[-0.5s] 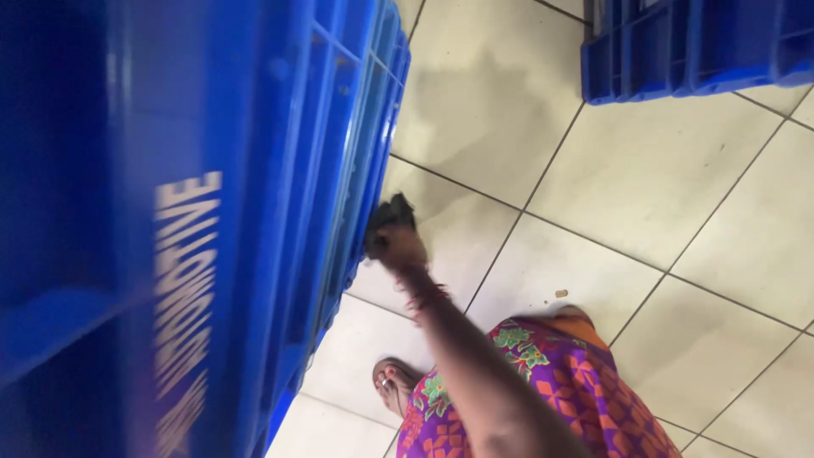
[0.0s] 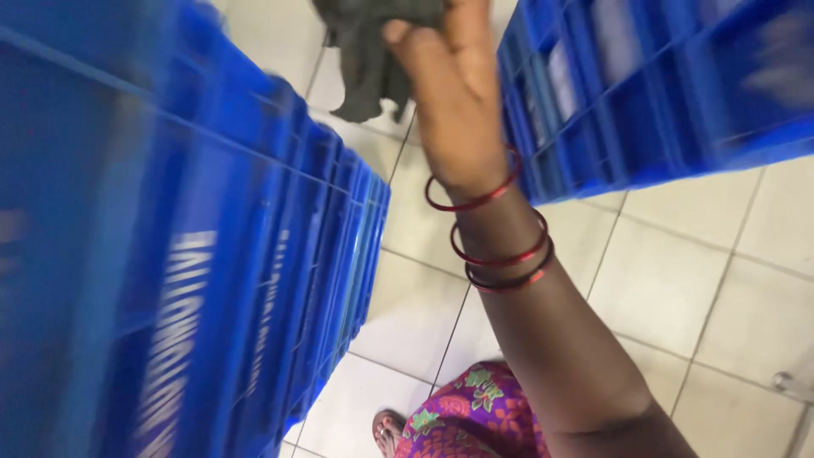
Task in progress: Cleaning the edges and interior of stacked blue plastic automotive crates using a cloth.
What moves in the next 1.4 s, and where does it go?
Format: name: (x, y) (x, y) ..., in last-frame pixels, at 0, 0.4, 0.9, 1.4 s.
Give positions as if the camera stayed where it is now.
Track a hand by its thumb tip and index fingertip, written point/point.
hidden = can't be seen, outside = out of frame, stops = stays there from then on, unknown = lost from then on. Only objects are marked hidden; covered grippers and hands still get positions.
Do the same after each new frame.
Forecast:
dark cleaning cloth: (369, 48) (338, 130) (423, 239) (414, 353)
tall stack of blue crates: (178, 254) (69, 262) (54, 248) outside
right hand: (407, 18)/outside (315, 135)/(310, 88) (402, 239)/(412, 208) (400, 343)/(411, 310)

